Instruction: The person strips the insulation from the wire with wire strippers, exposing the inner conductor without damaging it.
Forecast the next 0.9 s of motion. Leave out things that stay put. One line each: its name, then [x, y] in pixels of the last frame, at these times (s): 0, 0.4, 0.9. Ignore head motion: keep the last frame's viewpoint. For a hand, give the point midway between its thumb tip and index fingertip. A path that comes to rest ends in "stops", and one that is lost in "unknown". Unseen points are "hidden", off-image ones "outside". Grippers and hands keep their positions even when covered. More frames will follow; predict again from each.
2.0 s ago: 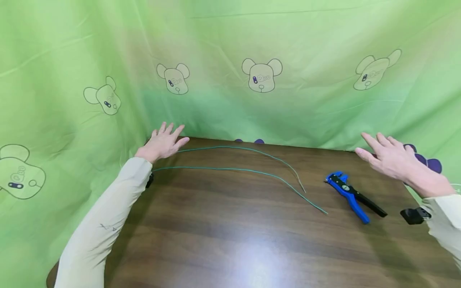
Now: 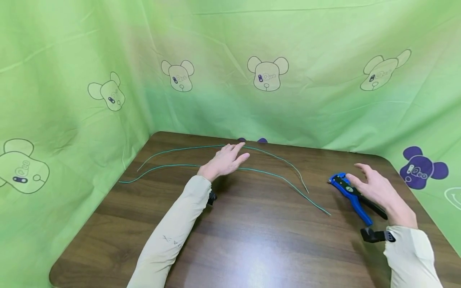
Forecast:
left hand: [259, 148] [269, 152] [288, 160]
right hand: [363, 169] [364, 175] [366, 181]

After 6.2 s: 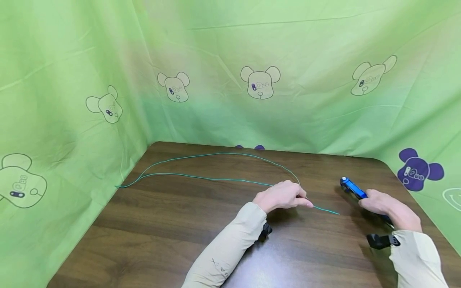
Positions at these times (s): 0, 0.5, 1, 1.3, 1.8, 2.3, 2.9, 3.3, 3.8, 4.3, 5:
green insulated wire: [230, 180] [231, 183] [231, 180] [232, 177] [230, 182] [229, 175] [227, 171] [223, 168] [221, 171] [218, 176] [213, 177]
blue and black wire stripper: hidden hidden hidden [361, 176] [362, 174] [356, 166] [347, 154] [336, 151] [335, 149] [332, 151] [326, 152]
left hand: [318, 206] [329, 199] [326, 189] [331, 189] [326, 181] [325, 174] [320, 178] [312, 170] [303, 169] [298, 162] [295, 149]

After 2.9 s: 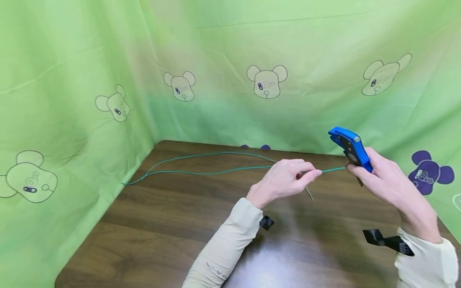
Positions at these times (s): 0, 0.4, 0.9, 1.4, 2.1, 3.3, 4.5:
green insulated wire: [233, 170] [228, 167] [226, 169] [223, 175] [218, 176] [215, 170] [208, 166]
blue and black wire stripper: [356, 154] [344, 150] [343, 149] [340, 150] [334, 152] [332, 157] [308, 162]
left hand: [328, 178] [319, 170] [310, 169] [305, 162] [302, 149] [290, 145] [276, 147]
right hand: [362, 161] [345, 151] [343, 147] [341, 147] [331, 157] [328, 164] [308, 170]

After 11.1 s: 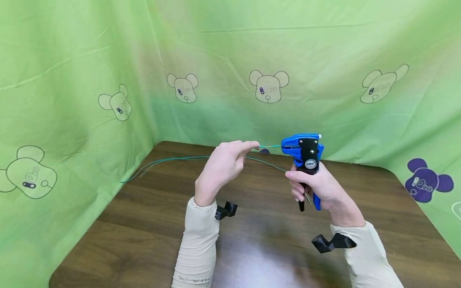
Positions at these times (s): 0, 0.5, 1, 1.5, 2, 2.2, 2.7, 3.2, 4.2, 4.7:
green insulated wire: [200, 159] [201, 159] [201, 159] [200, 159] [197, 158] [198, 158] [202, 159] [204, 157] [217, 162] [223, 167]
blue and black wire stripper: [310, 164] [309, 165] [310, 163] [311, 164] [316, 163] [319, 163] [327, 167] [336, 172] [350, 181] [355, 186]
left hand: [265, 148] [268, 149] [268, 149] [266, 149] [259, 148] [261, 147] [271, 151] [275, 154] [294, 175] [301, 190]
right hand: [305, 178] [304, 178] [306, 177] [307, 177] [311, 177] [314, 177] [322, 180] [332, 186] [351, 196] [359, 199]

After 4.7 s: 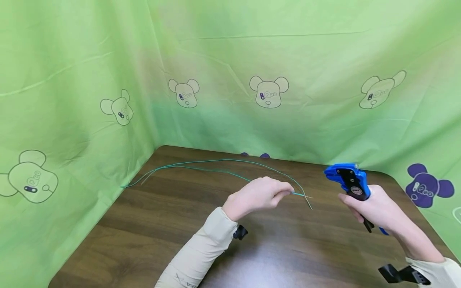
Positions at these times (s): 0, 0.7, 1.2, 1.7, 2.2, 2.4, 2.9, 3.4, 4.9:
green insulated wire: [223, 171] [224, 187] [224, 189] [224, 192] stops
blue and black wire stripper: [356, 190] [362, 197] [367, 204] [369, 212] [370, 220] [371, 222] [374, 217] [371, 209] [356, 189]
left hand: [302, 195] [310, 225] [312, 237] [314, 245] [317, 247] [318, 249] [320, 253] [321, 251] [311, 228]
right hand: [360, 203] [368, 211] [374, 218] [377, 227] [379, 231] [379, 232] [383, 226] [379, 218] [361, 197]

